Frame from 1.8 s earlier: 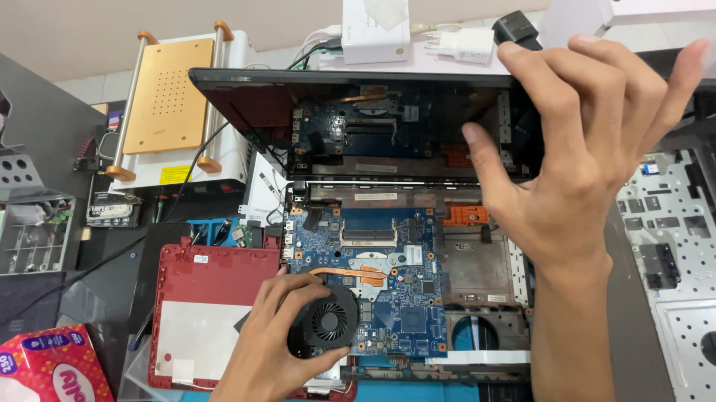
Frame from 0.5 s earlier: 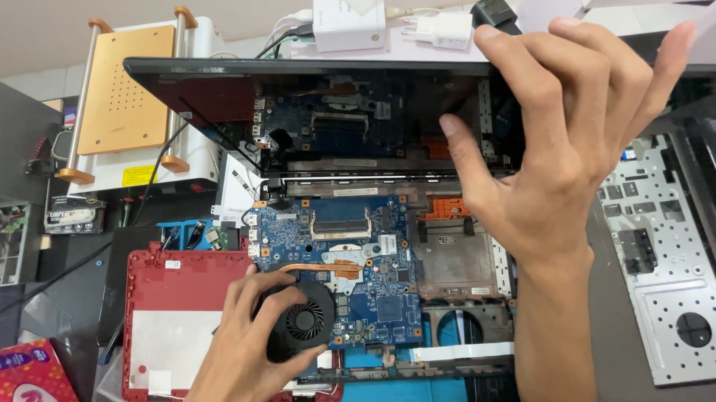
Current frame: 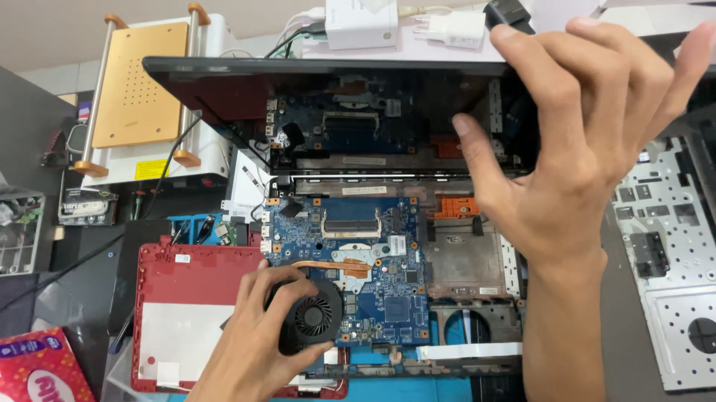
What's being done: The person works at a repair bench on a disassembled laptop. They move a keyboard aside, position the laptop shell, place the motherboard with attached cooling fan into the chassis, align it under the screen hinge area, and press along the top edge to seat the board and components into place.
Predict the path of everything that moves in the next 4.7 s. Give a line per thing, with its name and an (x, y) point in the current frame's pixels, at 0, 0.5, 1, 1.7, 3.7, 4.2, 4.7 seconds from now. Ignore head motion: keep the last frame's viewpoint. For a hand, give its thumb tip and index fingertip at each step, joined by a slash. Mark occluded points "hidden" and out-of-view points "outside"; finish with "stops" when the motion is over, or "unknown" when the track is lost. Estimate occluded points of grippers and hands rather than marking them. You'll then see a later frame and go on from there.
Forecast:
blue motherboard with cooling fan: (346, 272) (352, 274) (345, 271) (356, 301) hidden hidden (352, 332)
open black laptop chassis with screen: (397, 188) (399, 192) (392, 190) (389, 191) hidden (368, 204) (366, 198)
left hand: (325, 351)/(317, 279) (328, 355)/(316, 288) (326, 351)/(311, 286) (333, 385)/(307, 322) unknown
right hand: (478, 134)/(501, 56) (498, 136)/(522, 66) (485, 141)/(511, 68) (495, 146)/(518, 92) unknown

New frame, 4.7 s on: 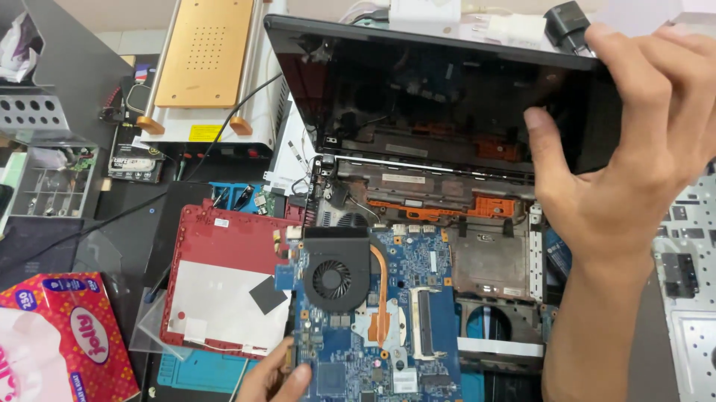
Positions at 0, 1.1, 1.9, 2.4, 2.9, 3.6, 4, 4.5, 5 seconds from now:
blue motherboard with cooling fan: (377, 317) (406, 280) (397, 270) (391, 271) (398, 282) (387, 278) (390, 285) (396, 293) (390, 298)
left hand: (302, 357)/(311, 330) (334, 292)/(339, 284) (326, 285)/(339, 278) (325, 293)/(315, 272) (322, 296)/(318, 272) (308, 285)/(304, 263) (309, 291)/(306, 269) (318, 313)/(311, 290) (317, 321)/(306, 300)
right hand: (557, 134)/(597, 75) (572, 142)/(615, 82) (574, 137)/(621, 82) (568, 137)/(616, 81) (558, 137)/(609, 79) (557, 134)/(615, 75) (564, 138)/(611, 81) (563, 139)/(605, 84) (560, 142)/(599, 86)

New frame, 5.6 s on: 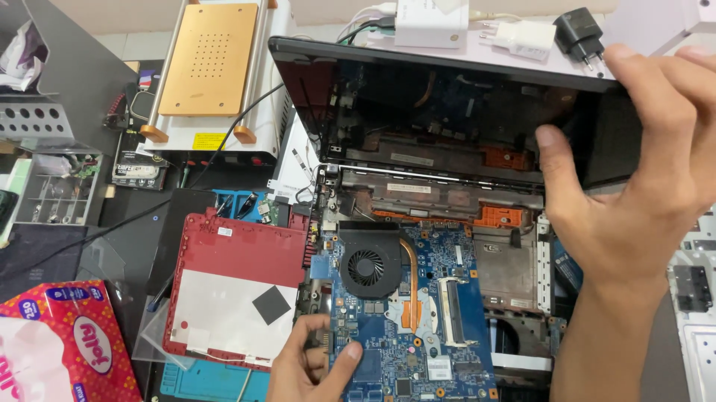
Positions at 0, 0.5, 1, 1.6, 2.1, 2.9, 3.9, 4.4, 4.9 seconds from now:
blue motherboard with cooling fan: (407, 315) (369, 305) (335, 253) (403, 336) (410, 326) (409, 328) (403, 307) (390, 298) (395, 303)
left hand: (354, 339)/(336, 325) (323, 365)/(304, 338) (313, 364)/(313, 317) (523, 334)/(515, 307) (521, 361)/(508, 337) outside/(432, 366) (433, 400)/(446, 359) (448, 368)/(458, 329) (443, 351)/(452, 316)
right hand: (571, 153)/(612, 98) (567, 149)/(609, 94) (557, 147)/(601, 87) (562, 151)/(599, 92) (563, 147)/(603, 90) (574, 152)/(616, 91) (563, 140)/(601, 54) (543, 146)/(594, 54) (534, 150)/(579, 80)

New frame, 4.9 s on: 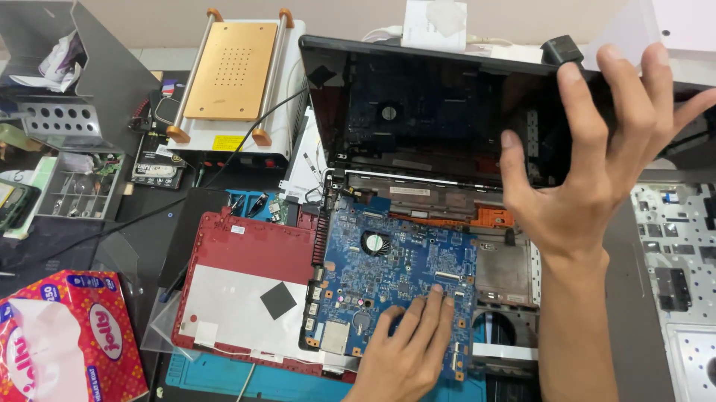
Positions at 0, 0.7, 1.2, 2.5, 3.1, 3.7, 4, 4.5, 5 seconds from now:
left hand: (438, 336)/(447, 303) (436, 377)/(450, 305) (445, 358)/(439, 293) (321, 184)/(323, 203) (313, 172)/(346, 188) (307, 168)/(341, 187) (308, 168)/(345, 187) (324, 179)/(352, 187) (338, 227)/(334, 202)
right hand: (519, 147)/(554, 86) (413, 237)/(422, 209) (412, 256)/(420, 226) (404, 249)/(407, 228) (403, 250)/(406, 229) (403, 250)/(401, 227) (403, 251)/(400, 228) (394, 233)/(402, 221) (394, 229)/(404, 220)

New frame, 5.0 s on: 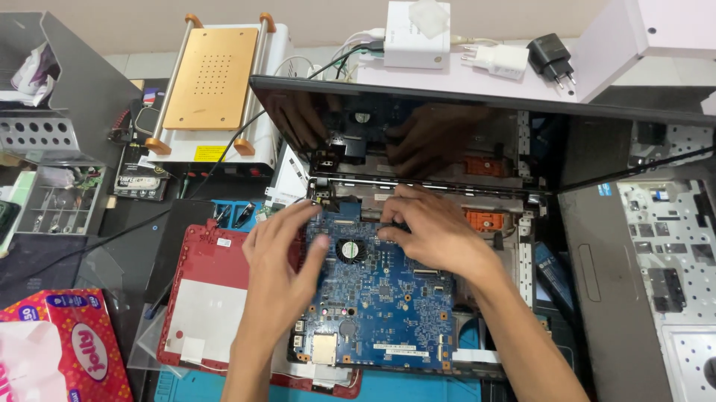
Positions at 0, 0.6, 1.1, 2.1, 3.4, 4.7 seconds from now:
left hand: (322, 239)/(318, 212) (343, 261)/(338, 223) (327, 211)/(337, 194) (330, 213)/(334, 199) (364, 381)/(358, 344) (354, 367)/(351, 332)

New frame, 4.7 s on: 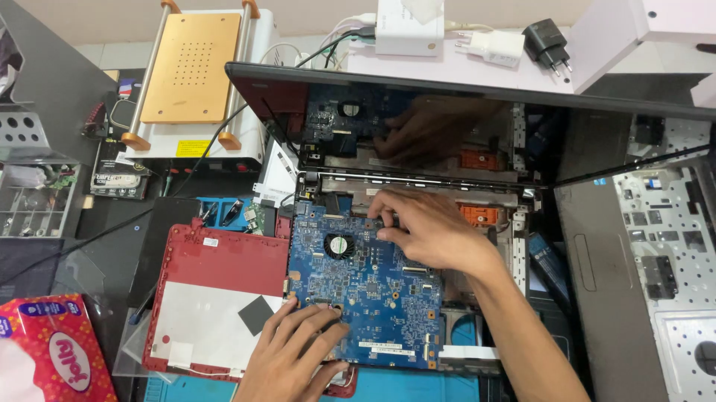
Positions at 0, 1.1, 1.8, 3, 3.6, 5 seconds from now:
left hand: (347, 365)/(343, 330) (330, 345)/(340, 328) (290, 232)/(291, 195) (303, 235)/(303, 199) (318, 213)/(326, 198) (328, 216)/(329, 205)
right hand: (380, 237)/(379, 217) (380, 243)/(380, 215) (369, 257)/(374, 221) (368, 261)/(369, 220) (369, 257)/(371, 226) (356, 250)/(364, 232)

